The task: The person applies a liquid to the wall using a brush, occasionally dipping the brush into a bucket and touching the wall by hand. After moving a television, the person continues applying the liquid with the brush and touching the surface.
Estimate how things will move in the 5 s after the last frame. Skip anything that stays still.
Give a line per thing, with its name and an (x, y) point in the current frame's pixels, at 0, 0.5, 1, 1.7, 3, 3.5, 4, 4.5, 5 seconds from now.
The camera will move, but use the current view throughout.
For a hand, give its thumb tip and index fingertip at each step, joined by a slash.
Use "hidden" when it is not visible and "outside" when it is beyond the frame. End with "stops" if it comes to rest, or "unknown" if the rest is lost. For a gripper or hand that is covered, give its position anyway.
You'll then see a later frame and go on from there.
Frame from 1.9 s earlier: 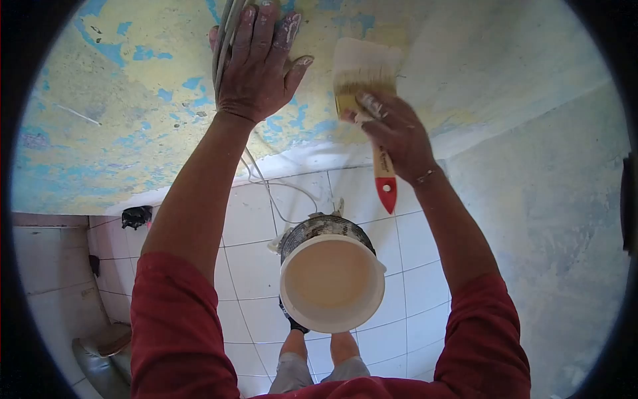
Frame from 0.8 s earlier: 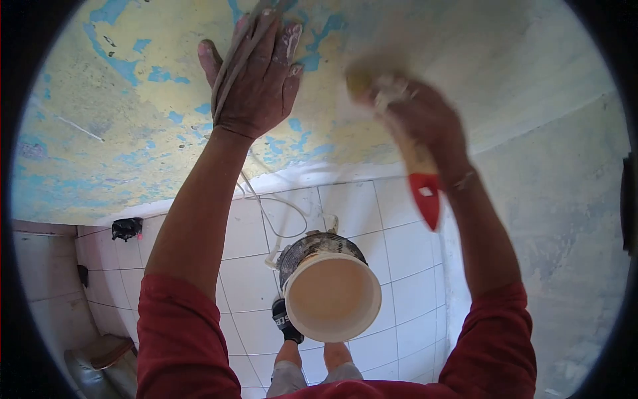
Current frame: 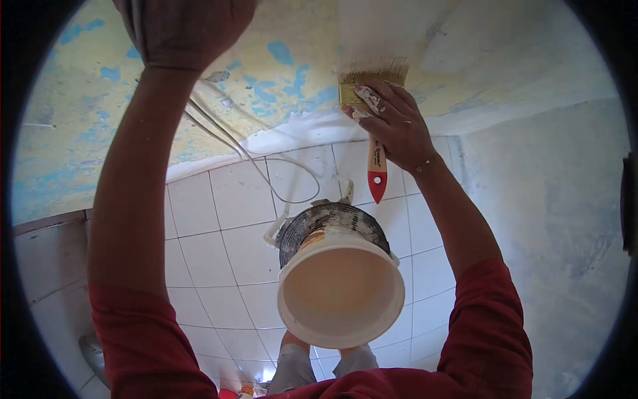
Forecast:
wide paintbrush with red-tipped wooden handle: (376, 125) (421, 98) (435, 101) hidden (408, 134) hidden (524, 124) (496, 43) hidden
bunch of grey cables: (199, 112) (157, 43) (137, 38) (158, 29) (146, 34) (198, 10) (198, 12) (189, 8) (162, 17)
right hand: (364, 123)/(349, 110) (392, 70)/(377, 59) (416, 97)/(411, 85) unknown

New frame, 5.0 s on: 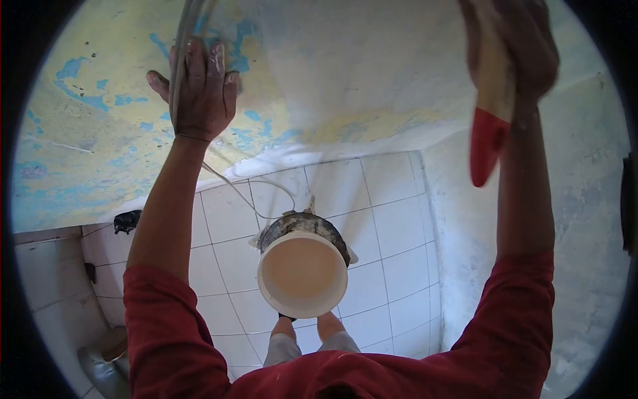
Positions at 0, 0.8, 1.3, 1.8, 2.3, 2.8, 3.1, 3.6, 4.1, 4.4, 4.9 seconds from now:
wide paintbrush with red-tipped wooden handle: (494, 65) (373, 212) (333, 304) (300, 292) (296, 290) (363, 283) hidden hidden hidden hidden hidden
bunch of grey cables: (177, 90) (175, 107) (276, 158) hidden hidden hidden hidden hidden hidden hidden hidden
left hand: (232, 76)/(212, 45) (245, 87)/(226, 55) (294, 189)/(299, 168) (296, 243)/(298, 237) (296, 241)/(296, 234) unknown
right hand: outside (363, 211)/(357, 198) (322, 307)/(312, 293) (302, 297)/(292, 292) (299, 296)/(296, 293) (369, 299)/(351, 247) unknown

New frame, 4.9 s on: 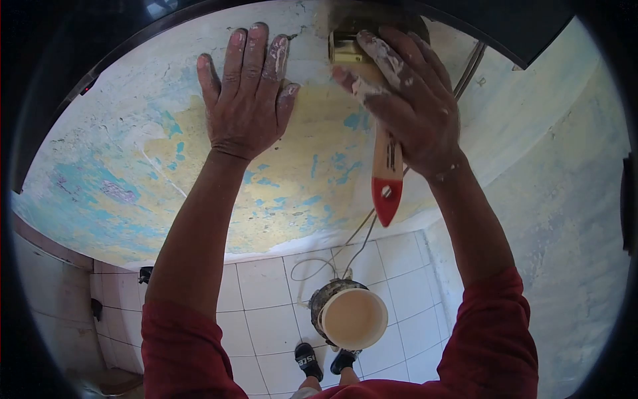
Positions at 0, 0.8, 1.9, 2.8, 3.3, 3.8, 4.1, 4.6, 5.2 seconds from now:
wide paintbrush with red-tipped wooden handle: (385, 110) (372, 115) (376, 174) (390, 179) (394, 175) (397, 172) (354, 213) (374, 197) (351, 219)
right hand: (358, 102)/(349, 88) (346, 116)/(335, 102) (359, 165)/(349, 153) (361, 165)/(358, 139) unknown

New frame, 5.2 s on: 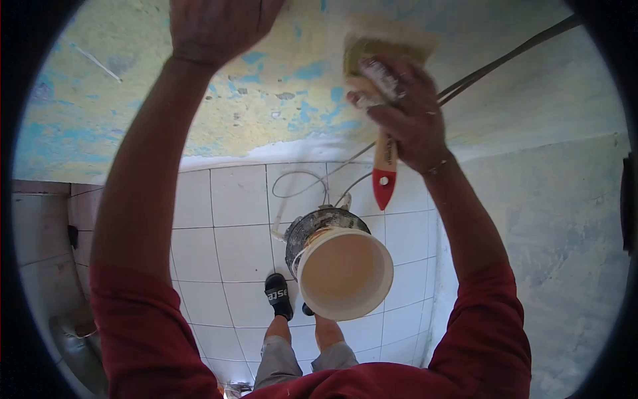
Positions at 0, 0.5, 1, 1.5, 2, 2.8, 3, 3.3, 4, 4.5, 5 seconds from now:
wide paintbrush with red-tipped wooden handle: (387, 110) (422, 239) (344, 287) (348, 281) (418, 229) (341, 176) (355, 147) (382, 149) (439, 116) (357, 150) (389, 95)
left hand: outside (311, 238)/(312, 231) (312, 253)/(314, 253) (310, 255)/(313, 255) (280, 100)/(269, 56) unknown
right hand: (367, 111)/(357, 99) (406, 235)/(406, 214) (344, 291)/(332, 281) (346, 291)/(332, 281) (434, 233)/(420, 194) (335, 170)/(325, 163) (344, 149)/(335, 141) (373, 133)/(369, 116) (422, 99)/(416, 58) (352, 150)/(343, 142) (375, 107)/(378, 99)

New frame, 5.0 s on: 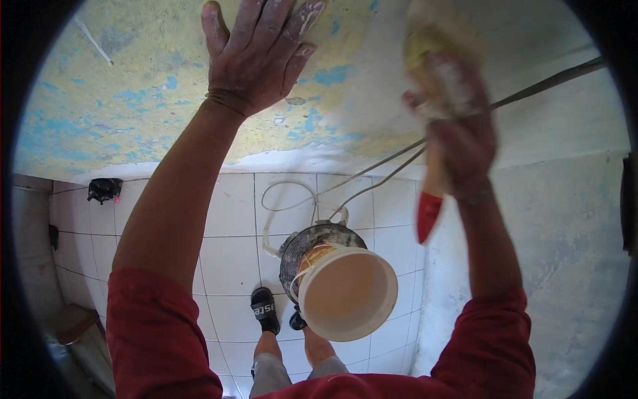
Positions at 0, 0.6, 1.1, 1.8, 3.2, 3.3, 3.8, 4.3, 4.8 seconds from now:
wide paintbrush with red-tipped wooden handle: (439, 115) (593, 109) (363, 173) hidden (390, 353) (389, 351) (370, 311) (350, 316) (299, 335)
white plastic paint bucket: (347, 294) (347, 294) (347, 294) (347, 294) (347, 294) (347, 294) (347, 294) (350, 282) (289, 290)
round black paint-spattered stool: (317, 237) (317, 237) (317, 237) (317, 237) (317, 237) (317, 237) (317, 237) (307, 245) (258, 241)
right hand: (424, 126)/(425, 117) (547, 70)/(544, 43) (358, 181)/(350, 172) unknown

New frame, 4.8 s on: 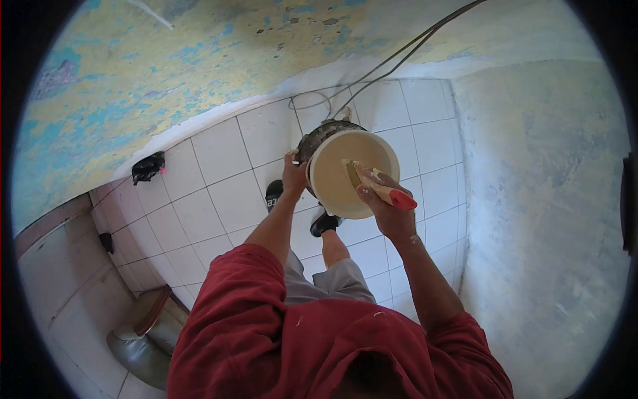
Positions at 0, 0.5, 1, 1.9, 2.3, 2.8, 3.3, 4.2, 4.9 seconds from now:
wide paintbrush with red-tipped wooden handle: (377, 187) (332, 182) (329, 184) hidden hidden hidden hidden outside outside
white plastic paint bucket: (354, 174) (334, 183) stops
left hand: (308, 161)/(295, 152) (291, 186)/(292, 172) (292, 181)/(291, 168) unknown
right hand: (362, 189)/(366, 171) (323, 190)/(326, 175) (322, 191)/(327, 180) unknown

